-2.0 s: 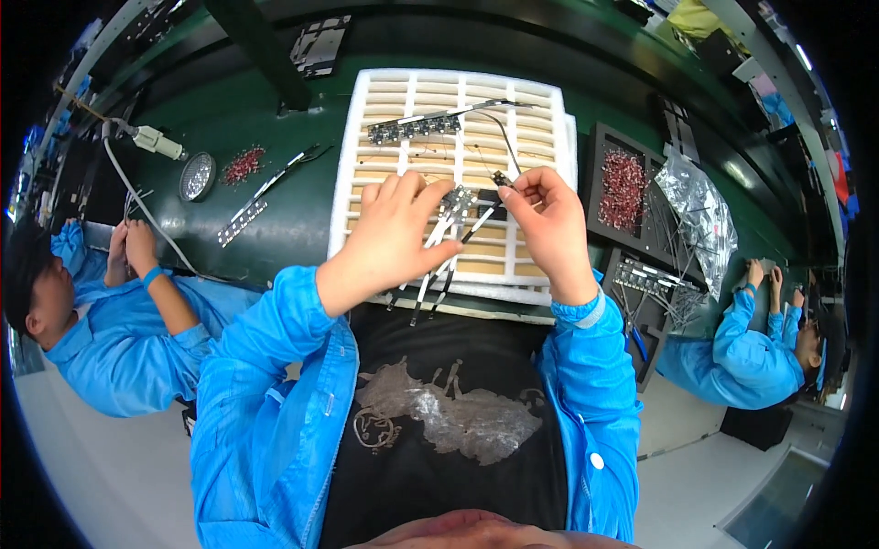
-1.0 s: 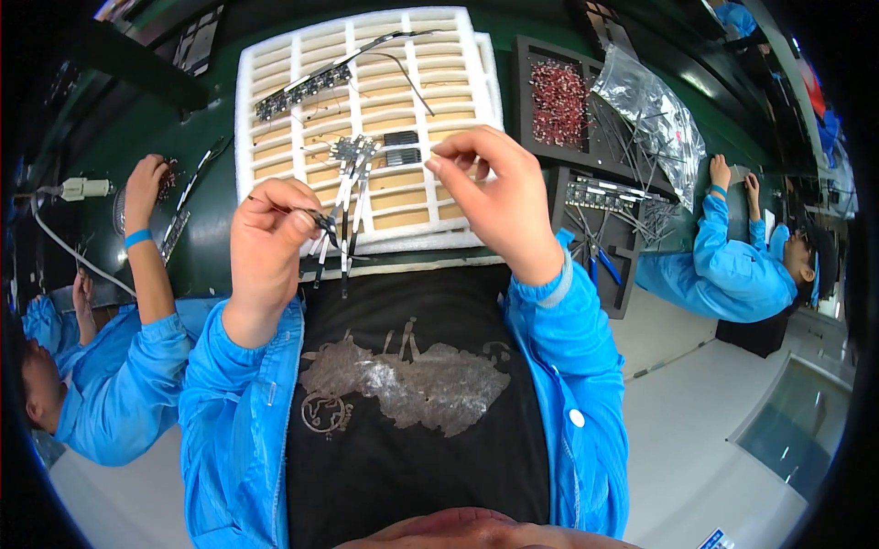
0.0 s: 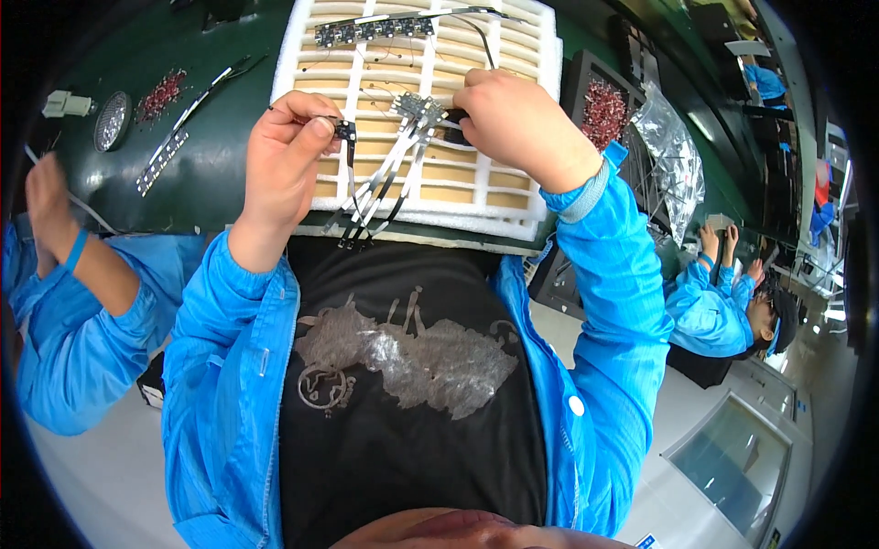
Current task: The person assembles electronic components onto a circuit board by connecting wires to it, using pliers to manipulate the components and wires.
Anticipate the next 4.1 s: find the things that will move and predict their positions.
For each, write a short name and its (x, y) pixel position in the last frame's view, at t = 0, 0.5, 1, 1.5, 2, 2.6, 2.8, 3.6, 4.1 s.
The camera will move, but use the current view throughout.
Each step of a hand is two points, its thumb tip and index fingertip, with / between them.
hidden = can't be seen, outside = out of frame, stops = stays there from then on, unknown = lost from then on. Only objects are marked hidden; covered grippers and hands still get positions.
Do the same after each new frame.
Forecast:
small black circuit board with ribbon cable: (342, 130) (344, 124) (351, 132) (401, 164) (467, 177) (458, 182) (460, 182) stops
black speaker module with thin wires: hidden hidden (487, 148) (488, 149) (492, 167) (498, 196) (498, 192) (502, 206) (504, 215)
stack of black speaker modules: (456, 135) (459, 130) (487, 148) (488, 149) (505, 158) stops
left hand: (323, 125)/(327, 116) (322, 121)/(327, 109) (327, 125)/(330, 114) (382, 156)/(377, 140) (454, 164)/(448, 152) (448, 168)/(442, 161) (448, 170)/(441, 162) (448, 175)/(444, 161) (454, 181)/(446, 163)
right hand: (472, 116)/(471, 108) (469, 115)/(470, 103) (499, 160)/(502, 148) (496, 171)/(494, 153) (515, 192)/(504, 186) (522, 190)/(478, 179) (521, 187)/(473, 169) (479, 213)/(481, 200) (477, 206)/(483, 195)

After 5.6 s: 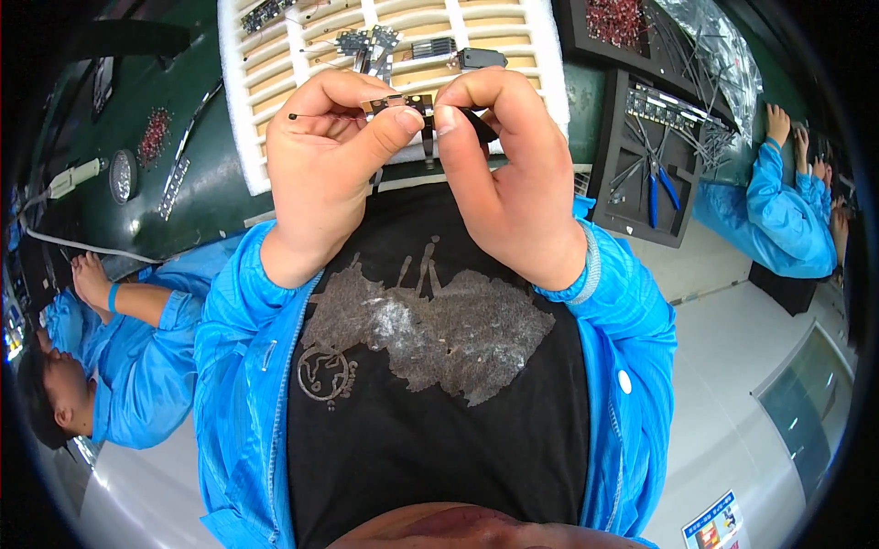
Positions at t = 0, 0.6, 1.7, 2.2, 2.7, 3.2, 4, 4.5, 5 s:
small black circuit board with ribbon cable: (409, 106) (438, 114) hidden hidden hidden hidden hidden hidden hidden
small black circuit board with ribbon cable: hidden hidden hidden hidden hidden (362, 35) (342, 61) (449, 149) (440, 160)
black speaker module with thin wires: (479, 126) (512, 110) hidden hidden hidden hidden hidden hidden hidden
black speaker module with thin wires: hidden hidden (483, 58) (469, 59) (481, 61) (480, 61) (474, 57) (519, 93) (481, 134)
left hand: (405, 122)/(385, 97) (448, 140)/(439, 99) unknown
right hand: (442, 115)/(444, 104) (471, 104)/(475, 91) (534, 119)/(549, 88) (471, 77)/(478, 53) (478, 70)/(490, 54) (479, 73)/(486, 55) (486, 75)/(490, 62) (500, 94)/(487, 68) (462, 150)/(451, 115)

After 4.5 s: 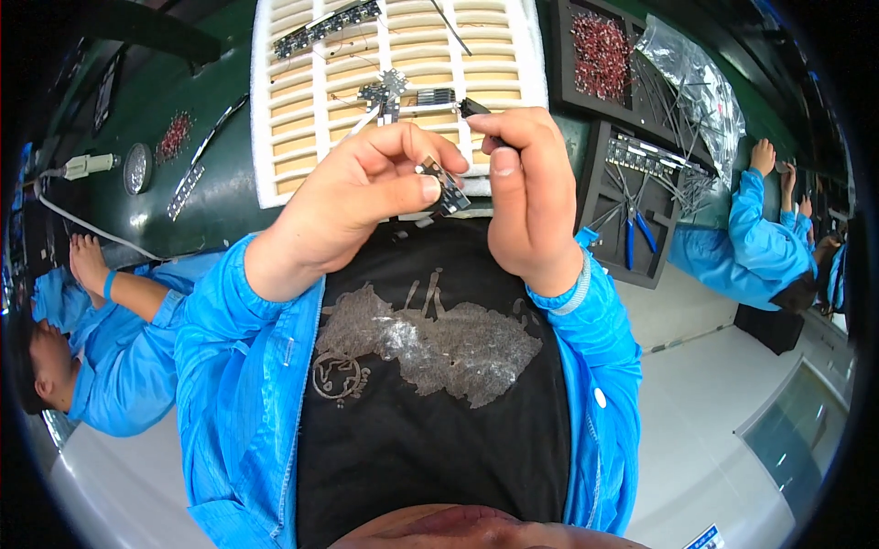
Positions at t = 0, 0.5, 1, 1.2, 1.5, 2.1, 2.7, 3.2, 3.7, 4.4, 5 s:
small black circuit board with ribbon cable: (442, 187) (435, 196) (419, 236) (420, 214) (404, 170) (432, 153) (429, 163) (428, 154) (428, 151) outside hidden
black speaker module with thin wires: (503, 143) (470, 176) (465, 202) (467, 197) (501, 178) hidden hidden hidden (500, 205) (290, 3) outside
left hand: (435, 189)/(438, 172) (428, 198)/(419, 183) (399, 234)/(403, 225) (397, 219)/(400, 211) (410, 179)/(393, 169) (424, 161)/(413, 159) (424, 176)/(401, 166) (424, 167)/(405, 159) (425, 161)/(404, 151) outside outside
right hand: (489, 143)/(480, 121) (454, 189)/(447, 159) (434, 215)/(439, 204) (435, 207)/(440, 199) (461, 180)/(461, 173) (468, 179)/(473, 171) (471, 181)/(480, 180) (466, 179)/(475, 171) (465, 180)/(470, 175) (482, 175)/(487, 147) (480, 120)/(485, 97)

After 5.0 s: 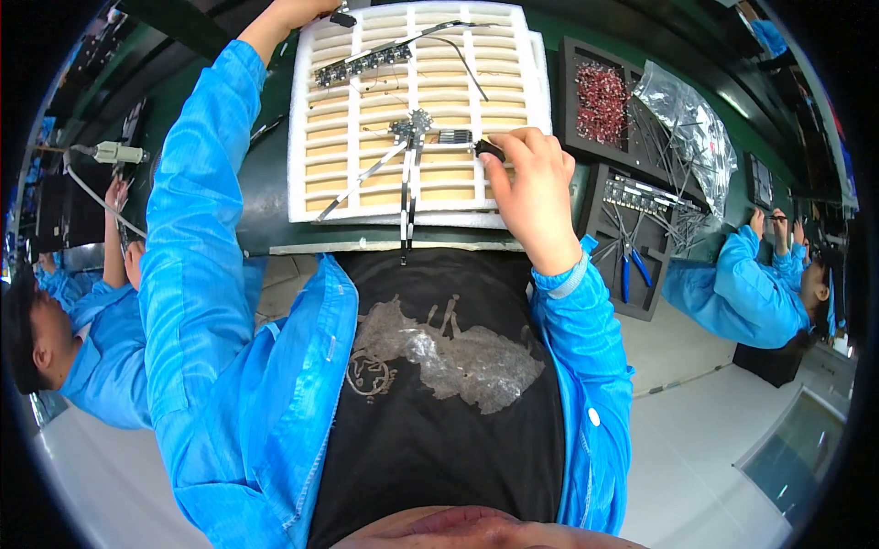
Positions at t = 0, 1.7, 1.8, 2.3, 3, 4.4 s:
small black circuit board with ribbon cable: hidden (424, 146) (437, 159) (450, 188) (455, 179) (459, 193)
black speaker module with thin wires: (489, 150) (495, 153) (520, 164) (521, 189) (485, 201) hidden
left hand: outside/(332, 6) (408, 151)/(405, 140) (423, 162)/(419, 149) (431, 191)/(431, 178) (444, 180)/(438, 171) (439, 196)/(436, 180)
right hand: (492, 160)/(497, 139) (507, 151)/(502, 144) (507, 161)/(493, 155) (494, 182)/(491, 174) (491, 197)/(493, 192) (489, 206)/(484, 196)

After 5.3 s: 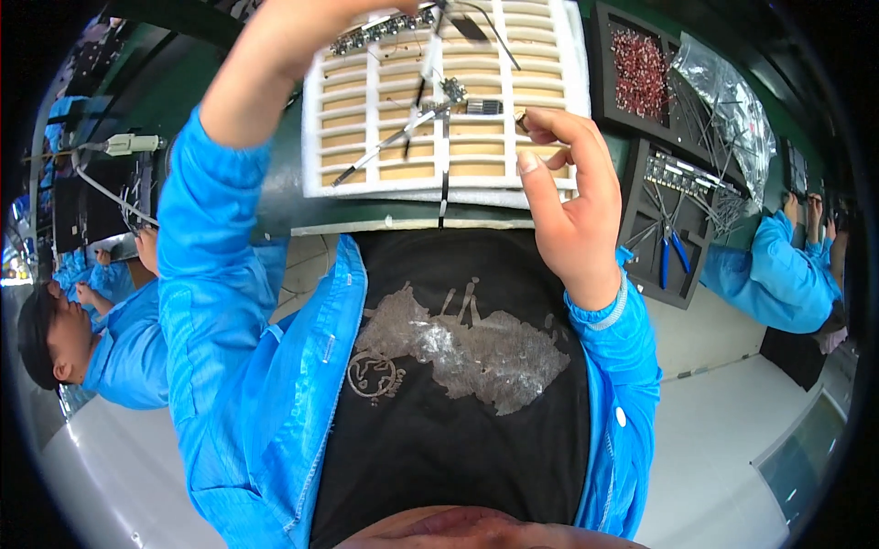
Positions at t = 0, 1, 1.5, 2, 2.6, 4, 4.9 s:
small black circuit board with ribbon cable: (439, 107) (439, 107) (453, 97) (466, 87) (468, 88) (480, 175) (549, 248)
black speaker module with thin wires: (468, 27) (359, 4) outside stops
black speaker module with thin wires: hidden (526, 124) (529, 123) (530, 119) (542, 116) hidden (536, 190)
left hand: outside outside (445, 103)/(430, 83) (449, 96)/(443, 80) (449, 92)/(441, 81) (463, 181)/(455, 172) (512, 231)/(504, 216)
right hand: (522, 160)/(532, 117) (543, 150)/(549, 127) (526, 130)/(533, 118) (534, 119)/(540, 120) (533, 120)/(540, 115) (521, 160)/(515, 149) (533, 150)/(522, 140)

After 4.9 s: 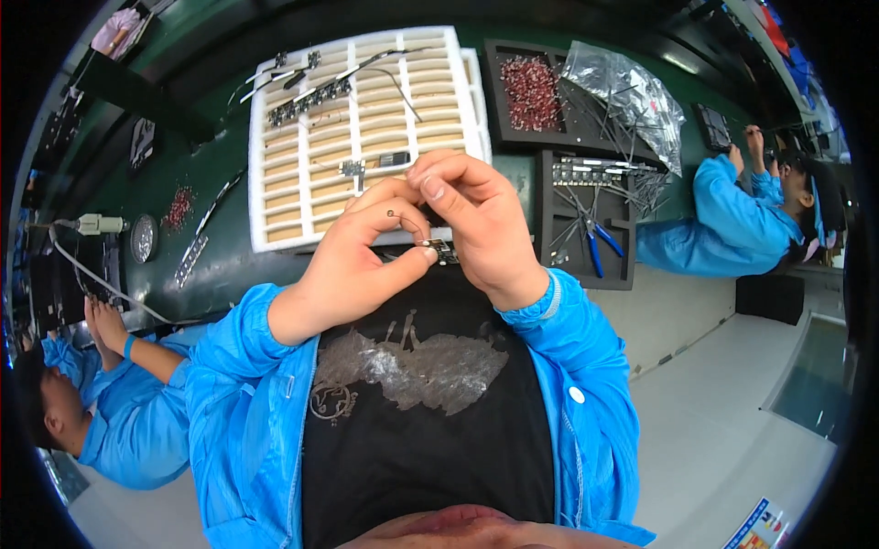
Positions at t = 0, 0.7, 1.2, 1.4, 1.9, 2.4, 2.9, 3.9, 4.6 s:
small black circuit board with ribbon cable: (441, 251) (429, 244) (434, 246) (429, 248) (376, 206) (380, 209) (382, 206) (382, 212) (386, 202)
black speaker module with thin wires: (433, 214) (410, 202) (411, 207) (426, 208) (444, 229) (439, 231) (439, 226) (439, 241) hidden
left hand: (428, 254)/(418, 243) (420, 252)/(413, 240) (424, 256)/(414, 246) (420, 252)/(412, 243) (373, 219)/(361, 212) (375, 221)/(360, 213) (376, 217)/(362, 210) (374, 223)/(372, 217) (381, 209)/(383, 205)
right hand: (427, 183)/(418, 178) (438, 186)/(409, 179) (417, 200)/(402, 182) (434, 182)/(418, 176) (418, 230)/(420, 225) (412, 234)/(416, 230) (411, 229)/(416, 226) (408, 232)/(413, 234) (405, 232)/(406, 225)

